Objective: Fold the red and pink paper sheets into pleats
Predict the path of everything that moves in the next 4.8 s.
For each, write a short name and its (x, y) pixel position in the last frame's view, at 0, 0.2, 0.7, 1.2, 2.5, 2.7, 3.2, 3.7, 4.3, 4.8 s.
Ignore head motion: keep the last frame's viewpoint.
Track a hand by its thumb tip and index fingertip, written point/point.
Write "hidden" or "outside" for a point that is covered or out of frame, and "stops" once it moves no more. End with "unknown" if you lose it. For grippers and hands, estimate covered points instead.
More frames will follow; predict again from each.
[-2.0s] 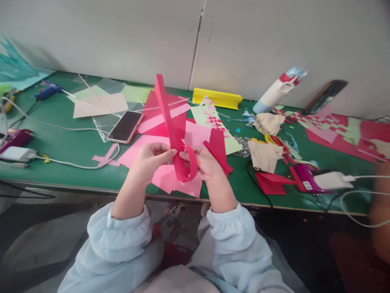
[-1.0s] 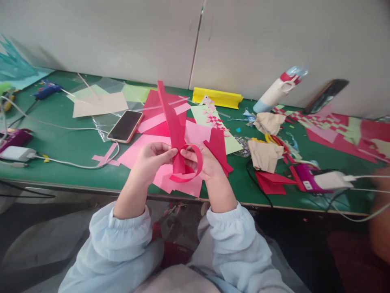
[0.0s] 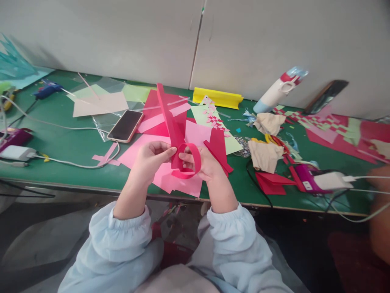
narrow red paper strip: (197, 160) (188, 160) (194, 161) (193, 158) (198, 165) (194, 165) (194, 161) (197, 166) (195, 170) (203, 160)
left hand: (180, 148)/(172, 153) (182, 151)/(174, 156) (181, 148)/(173, 153) (182, 148)/(173, 155) (181, 149)/(174, 156) (181, 149)/(174, 155) (182, 150)/(176, 157) (182, 150)/(176, 156) (181, 150)/(175, 156) (176, 159)/(172, 162)
right hand: (178, 155)/(182, 154) (179, 154)/(181, 153) (179, 154)/(185, 153) (179, 154)/(180, 152) (179, 154)/(182, 150) (177, 157)/(183, 153) (178, 155)/(184, 154) (179, 155)/(184, 153) (179, 157)/(185, 154) (200, 143)/(200, 148)

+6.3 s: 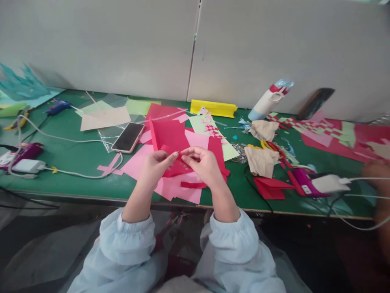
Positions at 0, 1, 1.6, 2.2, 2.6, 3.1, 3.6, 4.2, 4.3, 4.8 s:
narrow red paper strip: (190, 184) (168, 155) (173, 163) (188, 182) (191, 183) (188, 183) (184, 173) stops
left hand: (179, 154)/(175, 161) (140, 143)/(139, 147) (156, 148)/(153, 153) (178, 169)/(176, 175) (181, 167)/(176, 173) (179, 167)/(175, 173) (178, 157)/(177, 160) (177, 158)/(176, 162) (178, 157)/(176, 162) (190, 161)/(187, 168)
right hand: (180, 156)/(181, 155) (207, 167)/(203, 167) (204, 174)/(198, 167) (177, 163)/(179, 165) (178, 159)/(181, 157) (179, 161)/(182, 159) (177, 160)/(181, 160) (179, 159)/(181, 159) (179, 159)/(182, 160) (185, 151)/(187, 152)

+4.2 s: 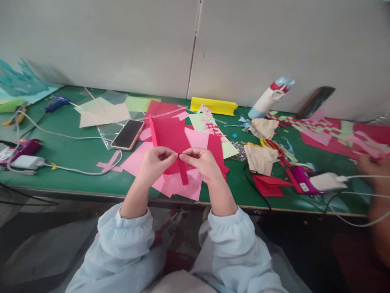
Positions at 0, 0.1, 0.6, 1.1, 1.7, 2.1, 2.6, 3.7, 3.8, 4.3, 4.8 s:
red pleated paper sheet: (169, 139) (169, 139) (169, 139) (169, 139) (169, 139) (169, 139) (169, 139) (169, 139) (174, 145) (178, 155) (188, 179)
narrow red paper strip: (183, 171) (183, 171) (185, 172) (192, 162) (194, 159) (202, 154) (203, 154) stops
left hand: (177, 155)/(176, 159) (178, 154)/(176, 159) (190, 158)/(187, 165) (198, 167)/(192, 173) (196, 166)/(191, 172) (196, 170)/(192, 173) (196, 170)/(191, 173) (158, 150)/(152, 155) (159, 151)/(154, 156) (163, 160)/(157, 168) (181, 192)/(167, 193)
right hand: (179, 156)/(181, 156) (179, 156)/(182, 157) (186, 147)/(187, 149) (199, 139)/(201, 143) (203, 137)/(204, 143) (215, 134)/(216, 139) (218, 134)/(218, 139) (221, 155)/(225, 167) (219, 156)/(224, 168) (192, 151)/(192, 159) (174, 155)/(179, 151)

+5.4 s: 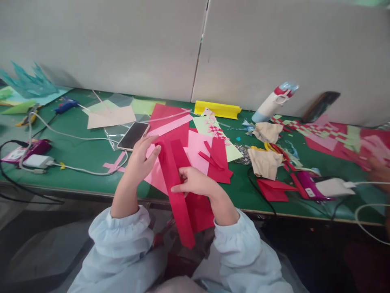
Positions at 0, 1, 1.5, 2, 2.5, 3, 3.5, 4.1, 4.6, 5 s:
red pleated paper sheet: (185, 191) (181, 201) (185, 200) (185, 204) (188, 206) (188, 206) (187, 206) (187, 204) (191, 205) (191, 193)
left hand: (159, 146)/(161, 137) (172, 164)/(172, 159) (175, 163)/(173, 166) (176, 161)/(173, 166) (175, 160)/(173, 165) (176, 161)/(173, 164) (175, 160)/(171, 162) (172, 157)/(169, 159) (170, 156)/(167, 157) (168, 148)/(167, 153)
right hand: (170, 190)/(176, 183) (174, 165)/(174, 162) (176, 163)/(178, 163) (177, 165)/(179, 163) (177, 167)/(181, 164) (177, 169)/(182, 166) (177, 172)/(183, 169) (176, 174)/(181, 169) (178, 172)/(184, 169) (184, 159)/(190, 158)

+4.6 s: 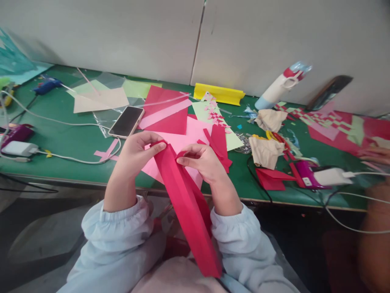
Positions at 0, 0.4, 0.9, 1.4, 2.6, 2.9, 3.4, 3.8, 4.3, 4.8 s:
red pleated paper sheet: (189, 205) (188, 187) (187, 191) (183, 179) (183, 186) (183, 184) (181, 181) (182, 180) (182, 178) (180, 174)
left hand: (166, 144)/(163, 145) (164, 135)/(163, 141) (182, 148)/(181, 151) (182, 148)/(178, 156) (182, 143)/(179, 147) (181, 142)/(179, 145) (183, 147)/(179, 150) (182, 143)/(179, 147) (181, 141)/(177, 144) (183, 145)/(177, 150)
right hand: (175, 162)/(182, 158) (181, 147)/(188, 146) (181, 145)/(185, 144) (181, 146)/(187, 145) (181, 149)/(187, 148) (181, 151)/(185, 149) (184, 147)/(189, 147) (183, 146)/(188, 146) (182, 149)/(187, 148) (184, 146)/(189, 144)

